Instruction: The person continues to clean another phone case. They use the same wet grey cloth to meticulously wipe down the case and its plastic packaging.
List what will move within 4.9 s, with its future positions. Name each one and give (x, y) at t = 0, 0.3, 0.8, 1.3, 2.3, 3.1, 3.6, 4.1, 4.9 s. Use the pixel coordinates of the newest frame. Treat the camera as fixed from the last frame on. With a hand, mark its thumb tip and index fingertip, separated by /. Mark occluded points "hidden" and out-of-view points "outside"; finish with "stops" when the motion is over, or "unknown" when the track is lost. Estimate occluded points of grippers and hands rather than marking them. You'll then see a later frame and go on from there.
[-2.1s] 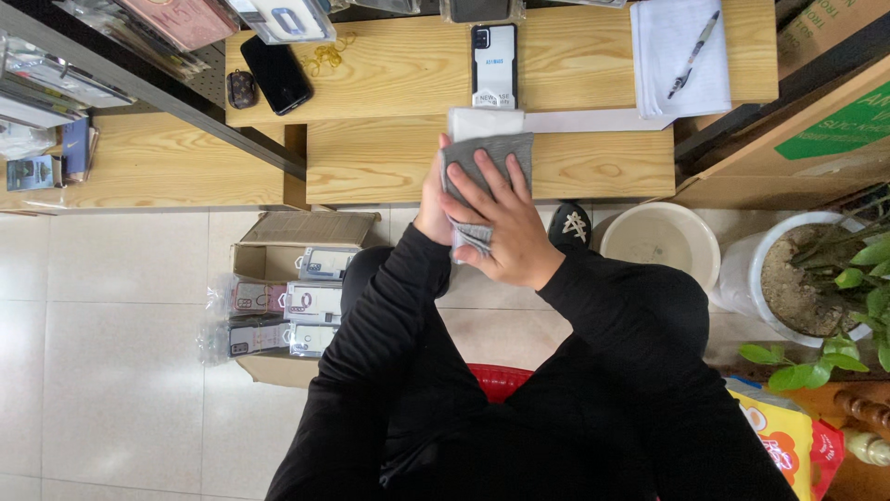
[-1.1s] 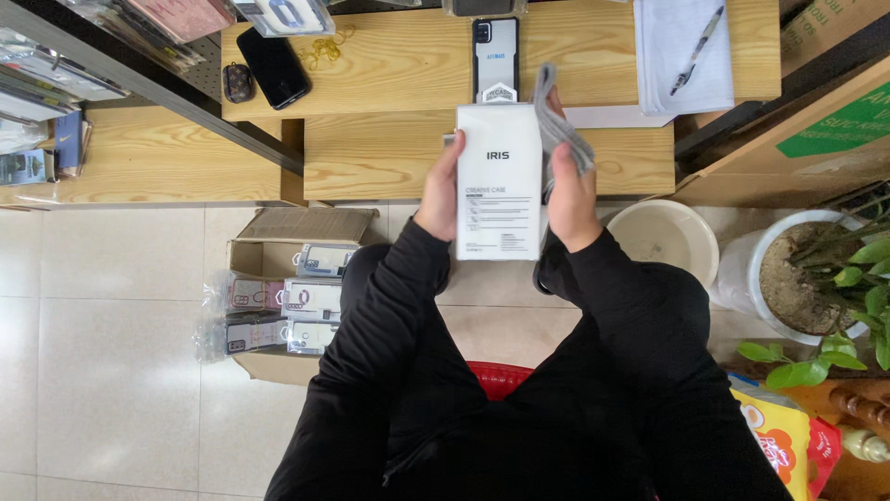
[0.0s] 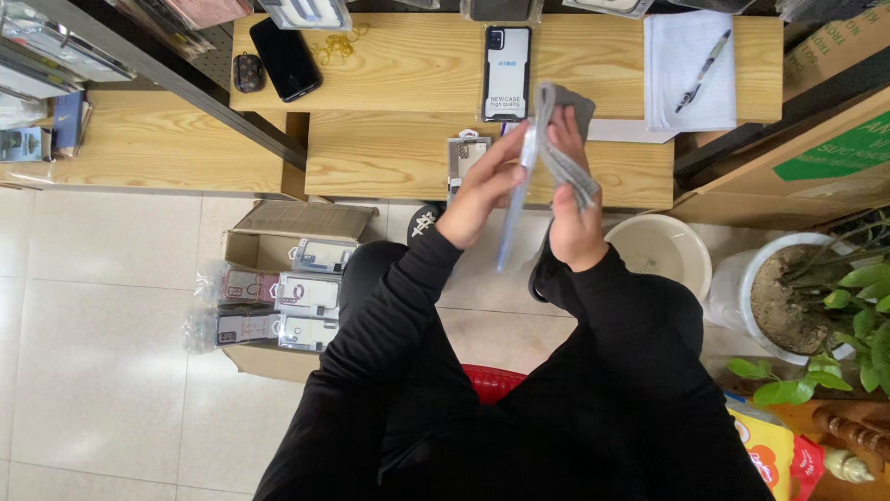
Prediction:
grey cleaning cloth: (566, 139) (514, 173) (544, 153) (479, 207) (516, 188) (527, 152) (528, 176) (582, 154) (490, 180)
packaged phone case with black trim: (519, 195) (485, 183) (504, 187) (418, 144) (425, 143) (507, 217) (482, 166) (528, 175) (492, 141)
left hand: (526, 174)/(527, 128) (496, 148)/(500, 114) (508, 162)/(496, 127) (388, 104)/(401, 104) (348, 107)/(406, 99) (487, 153)/(529, 153) (495, 137)/(447, 120) (513, 146)/(517, 117) (453, 119)/(522, 134)
right hand: (568, 191)/(553, 129) (505, 203)/(501, 161) (541, 180)/(535, 142) (479, 230)/(460, 210) (520, 208)/(498, 175) (504, 196)/(510, 137) (527, 159)/(518, 143) (575, 134)/(571, 130) (461, 237)/(455, 183)

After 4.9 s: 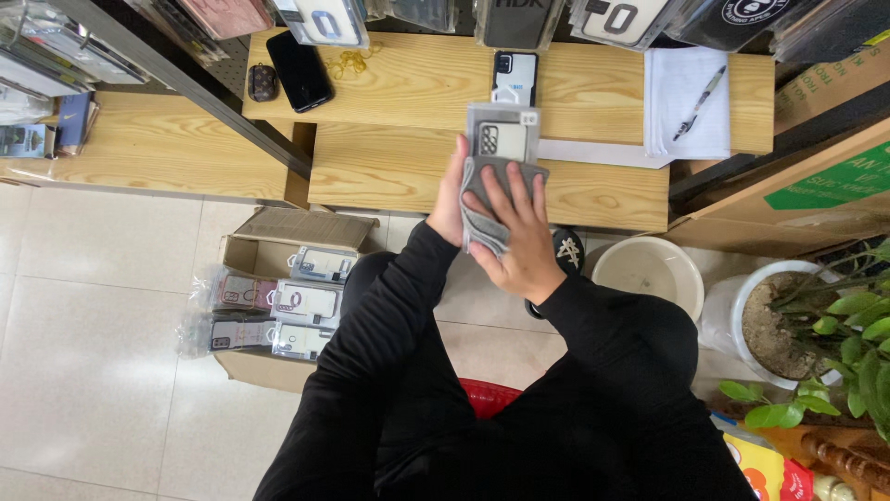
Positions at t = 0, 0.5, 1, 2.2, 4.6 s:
grey cleaning cloth: (498, 198) (561, 198) (628, 165) (618, 162) (473, 242)
packaged phone case with black trim: (501, 160) (461, 140) (518, 99) stops
left hand: (464, 138)/(530, 155) (443, 118)/(463, 118) (512, 74)/(490, 70) (516, 162)/(519, 88) (489, 386)/(542, 400)
right hand: (467, 251)/(464, 199) (591, 187)/(582, 167) (673, 167)/(660, 148) (668, 158)/(649, 145) (495, 221)/(484, 229)

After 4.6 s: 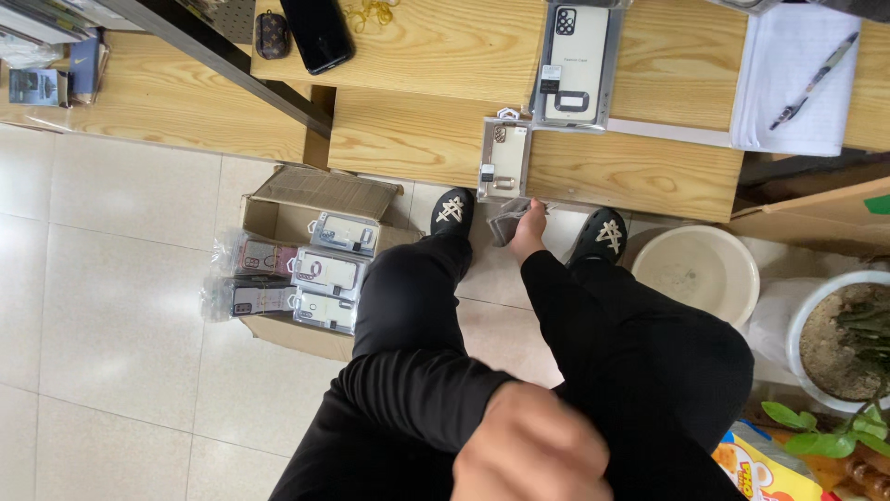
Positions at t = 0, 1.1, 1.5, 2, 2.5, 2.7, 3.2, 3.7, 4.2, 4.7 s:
grey cleaning cloth: (509, 220) (544, 232) (564, 239) (658, 174) (711, 165) (654, 161) (613, 177) (556, 226) (665, 173) (578, 202)
packaged phone case with gold trim: (503, 157) (492, 138) (508, 137) (529, 152) (590, 203) (587, 237) (603, 216) (495, 127) (613, 257) (599, 162)
left hand: outside (539, 187)/(530, 191) (431, 49)/(439, 24) (494, 126)/(564, 95) (528, 135)/(624, 133) (568, 159)/(621, 180) (561, 155)/(620, 151) (443, 87)/(511, 62) (603, 176)/(648, 176) (542, 125)/(609, 129)
right hand: (536, 199)/(522, 206) (530, 184)/(524, 183) (600, 202)/(570, 189) (704, 168)/(679, 149) (752, 184)/(703, 110) (621, 234)/(650, 134) (551, 261)/(568, 190) (593, 244)/(561, 206) (587, 252)/(667, 148) (497, 282)/(530, 205)

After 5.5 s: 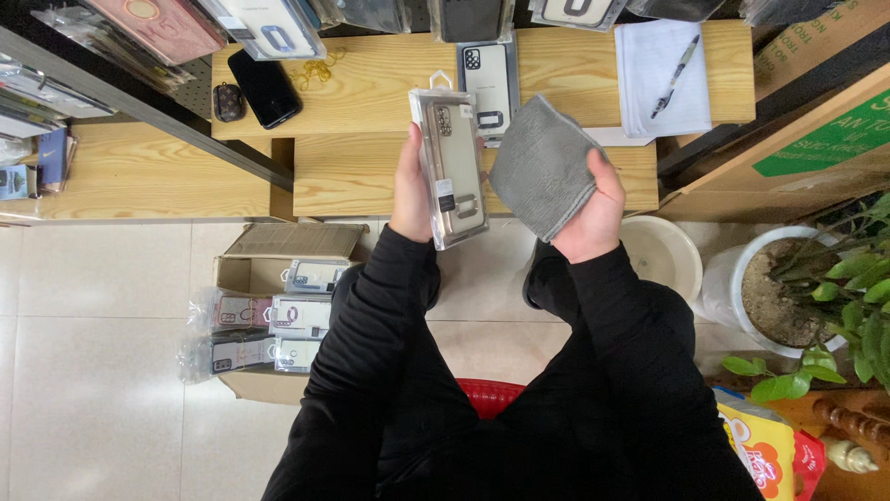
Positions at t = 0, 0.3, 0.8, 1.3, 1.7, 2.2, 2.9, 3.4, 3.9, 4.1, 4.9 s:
grey cleaning cloth: (545, 167) (553, 154) (521, 173) (448, 232) (523, 193) (542, 189) (530, 199) (513, 200) (533, 201) (555, 189) (547, 187)
packaged phone case with gold trim: (449, 167) (489, 199) (495, 244) (424, 154) (465, 165) (498, 171) (464, 152) (460, 151) (466, 145) (505, 179) (504, 174)
left hand: (416, 128)/(463, 125) (473, 154)/(502, 147) (492, 166)/(531, 172) (370, 128)/(441, 108) (476, 191)/(446, 107) (518, 215)/(493, 131) (491, 185)/(454, 118) (498, 165)/(453, 122) (490, 179)/(446, 109) (524, 220)/(501, 133) (523, 224)/(499, 133)
right hand: (592, 149)/(565, 138) (562, 198)/(549, 149) (498, 227)/(498, 165) (442, 288)/(415, 253) (553, 202)/(533, 172) (565, 204)/(555, 170) (551, 205)/(549, 173) (508, 222)/(508, 172) (561, 205)/(549, 176) (588, 187)/(541, 152) (575, 201)/(547, 157)

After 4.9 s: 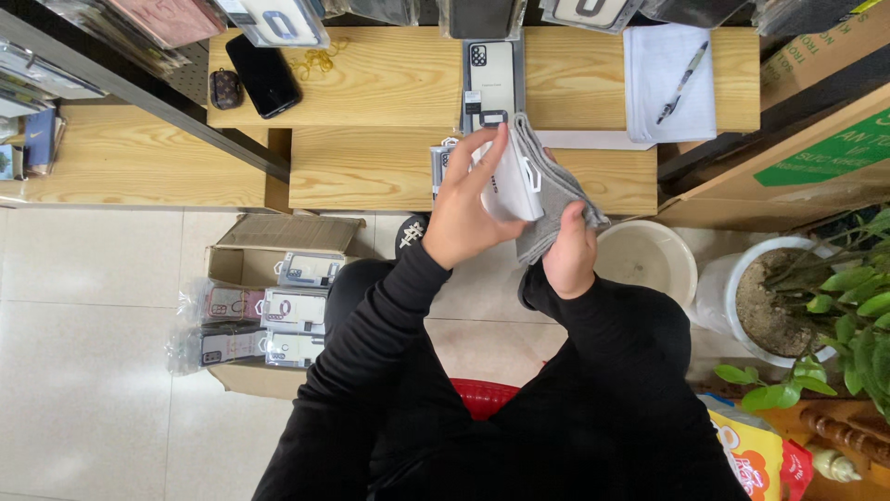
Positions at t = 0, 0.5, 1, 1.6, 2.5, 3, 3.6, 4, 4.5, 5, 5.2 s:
grey cleaning cloth: (553, 192) (540, 203) (541, 175) (532, 177) (533, 177) (486, 208) (504, 232) (545, 169) (475, 228) (510, 231) (563, 189)
packaged phone case with gold trim: (510, 177) (481, 161) (468, 196) (468, 197) (493, 237) (483, 190) (421, 157) (507, 235) (467, 167) (409, 155) (461, 177)
left hand: (527, 227)/(507, 135) (502, 207)/(474, 121) (518, 226)/(511, 147) (526, 218)/(496, 135) (505, 180)/(531, 161) (440, 152)/(504, 144) (366, 108)/(438, 93) (495, 165)/(537, 158) (417, 131)/(491, 129) (353, 107)/(414, 97) (419, 124)/(461, 120)
right hand: (582, 207)/(554, 161) (571, 206)/(568, 174) (534, 196)/(527, 156) (524, 197)/(514, 163) (528, 224)/(525, 161) (460, 266)/(444, 217) (543, 232)/(522, 216) (521, 215)/(524, 152) (444, 280)/(424, 241) (548, 226)/(524, 212) (611, 190)/(584, 159)

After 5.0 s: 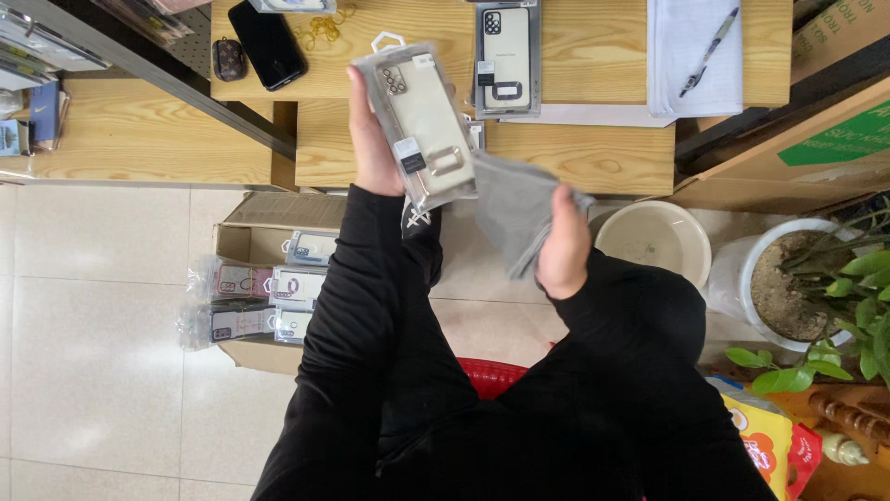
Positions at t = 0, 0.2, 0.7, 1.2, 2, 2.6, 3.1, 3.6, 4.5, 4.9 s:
grey cleaning cloth: (521, 209) (578, 164) (538, 202) (563, 194) (530, 204) (534, 225) (536, 188) (535, 163) (579, 181) (583, 167)
packaged phone case with gold trim: (419, 128) (472, 152) (489, 166) (466, 146) (484, 167) (444, 124) (450, 112) (515, 147) (463, 133) (502, 157)
left hand: (360, 76)/(423, 66) (429, 94)/(473, 91) (465, 108)/(497, 114) (429, 90)/(461, 100) (455, 108)/(486, 110) (383, 94)/(459, 77) (439, 99)/(447, 63) (507, 156)/(511, 102) (476, 119)/(450, 85) (531, 150)/(494, 113)
right hand: (560, 204)/(536, 189) (629, 165)/(601, 132) (555, 254)/(518, 187) (629, 201)/(567, 152) (544, 253)/(508, 189) (552, 255)/(511, 200) (581, 182)/(585, 163) (518, 209)/(512, 157) (637, 145)/(579, 139) (645, 132)/(604, 127)

